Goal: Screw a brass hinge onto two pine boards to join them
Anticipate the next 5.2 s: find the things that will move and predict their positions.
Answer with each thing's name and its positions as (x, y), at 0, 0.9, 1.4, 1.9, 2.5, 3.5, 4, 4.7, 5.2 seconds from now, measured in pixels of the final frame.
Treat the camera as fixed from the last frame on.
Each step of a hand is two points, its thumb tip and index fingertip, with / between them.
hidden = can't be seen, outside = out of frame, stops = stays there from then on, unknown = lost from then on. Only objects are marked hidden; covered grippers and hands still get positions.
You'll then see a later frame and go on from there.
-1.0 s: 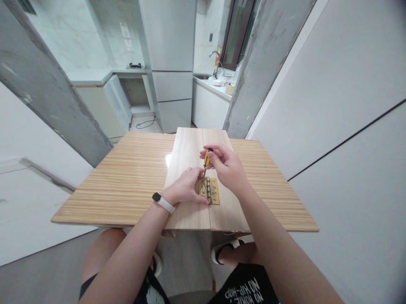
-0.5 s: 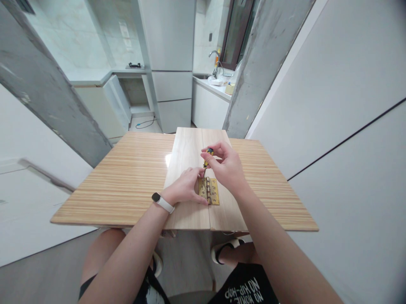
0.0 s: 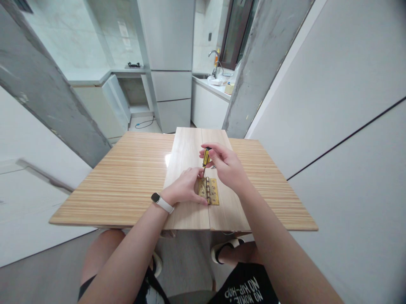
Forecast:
right hand: (208, 150)/(201, 148) (207, 154)/(198, 150) (202, 158)/(200, 154) (203, 154)/(202, 147) (200, 154)/(208, 154) (199, 157)/(204, 155) (201, 156)/(201, 149) (204, 159)/(195, 151) (198, 160)/(202, 157)

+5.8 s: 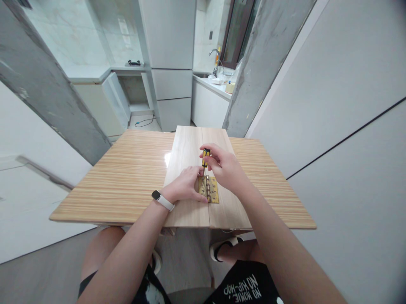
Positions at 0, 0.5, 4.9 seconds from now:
right hand: (206, 159)/(199, 151) (200, 159)/(209, 160) (200, 161)/(197, 156)

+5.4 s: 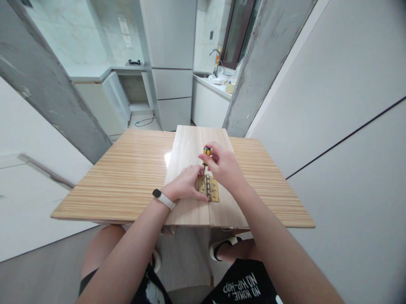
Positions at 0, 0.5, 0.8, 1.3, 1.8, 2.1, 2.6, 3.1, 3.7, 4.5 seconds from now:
right hand: (200, 155)/(202, 153) (199, 157)/(205, 156) (204, 157)/(197, 153) (203, 156)/(203, 153) (198, 157)/(205, 157) (204, 158)/(197, 152) (203, 157)/(201, 152) (201, 155)/(211, 159) (205, 157)/(198, 154) (201, 158)/(207, 157)

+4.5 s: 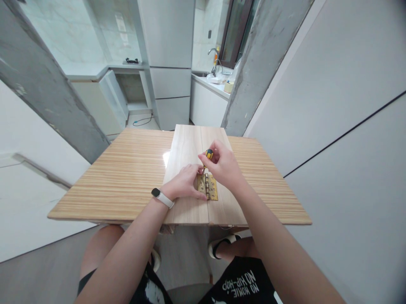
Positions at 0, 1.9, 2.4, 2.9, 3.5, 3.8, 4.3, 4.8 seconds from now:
yellow and black screwdriver: (207, 159) (205, 160) (206, 160) (205, 159) (214, 157) (244, 150) (253, 169) (251, 170)
right hand: (200, 157)/(206, 155) (203, 160)/(201, 158) (203, 160)/(202, 158) (201, 161)/(200, 158) (213, 150)/(214, 146) (251, 143)/(252, 144) (267, 168)/(266, 169) (264, 170)/(263, 171)

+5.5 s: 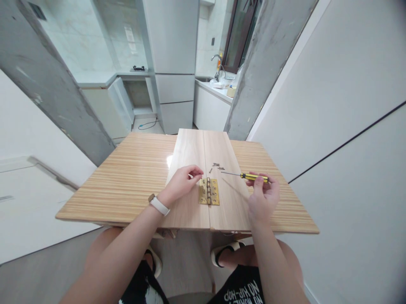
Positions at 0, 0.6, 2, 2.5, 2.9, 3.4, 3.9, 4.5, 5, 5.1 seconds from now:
yellow and black screwdriver: (248, 177) (253, 178) (225, 205) (226, 205) (225, 205) (225, 205) (272, 177) (262, 177) (257, 175) (254, 174)
small dark screw: (211, 170) (211, 170) (211, 170) (211, 170) (211, 170) (211, 170) (216, 172) (218, 178) stops
left hand: (202, 176)/(204, 176) (205, 175)/(205, 176) (203, 174)/(201, 176) (203, 174)/(203, 176) (203, 174)/(203, 176) (204, 175)/(204, 177) (215, 174)/(217, 174) (215, 180)/(218, 180) stops
right hand: (261, 176)/(261, 176) (245, 179)/(246, 173) (215, 203)/(212, 194) (216, 202)/(213, 195) (217, 203)/(213, 195) (216, 203)/(213, 196) (266, 175)/(259, 169) (267, 173)/(261, 169) (261, 171)/(256, 167) (258, 170)/(253, 165)

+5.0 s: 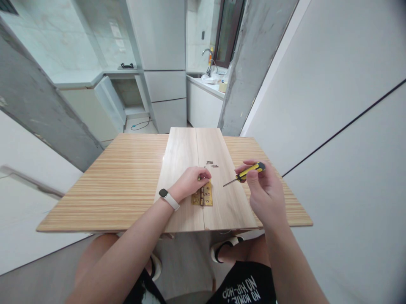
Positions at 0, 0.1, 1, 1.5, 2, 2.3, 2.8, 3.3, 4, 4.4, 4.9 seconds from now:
yellow and black screwdriver: (246, 173) (242, 171) (222, 162) (216, 160) (212, 160) (216, 158) (211, 159) (212, 158) (214, 159) stops
left hand: (208, 180)/(211, 180) (208, 180)/(211, 181) (208, 181)/(211, 172) (207, 181)/(210, 175) (207, 182)/(210, 178) (215, 174)/(211, 166) (212, 168)/(213, 167) (215, 166)/(213, 164) (217, 166)/(217, 163) (218, 168)/(214, 163) (216, 168)/(219, 164)
right hand: (250, 168)/(245, 164) (246, 167)/(242, 163) (222, 157)/(220, 153) (216, 155)/(216, 148) (209, 156)/(213, 151) (208, 156)/(217, 158) (214, 154)/(210, 147) (209, 155)/(210, 146) (214, 155)/(213, 146) (213, 155)/(213, 150) (215, 156)/(208, 149)

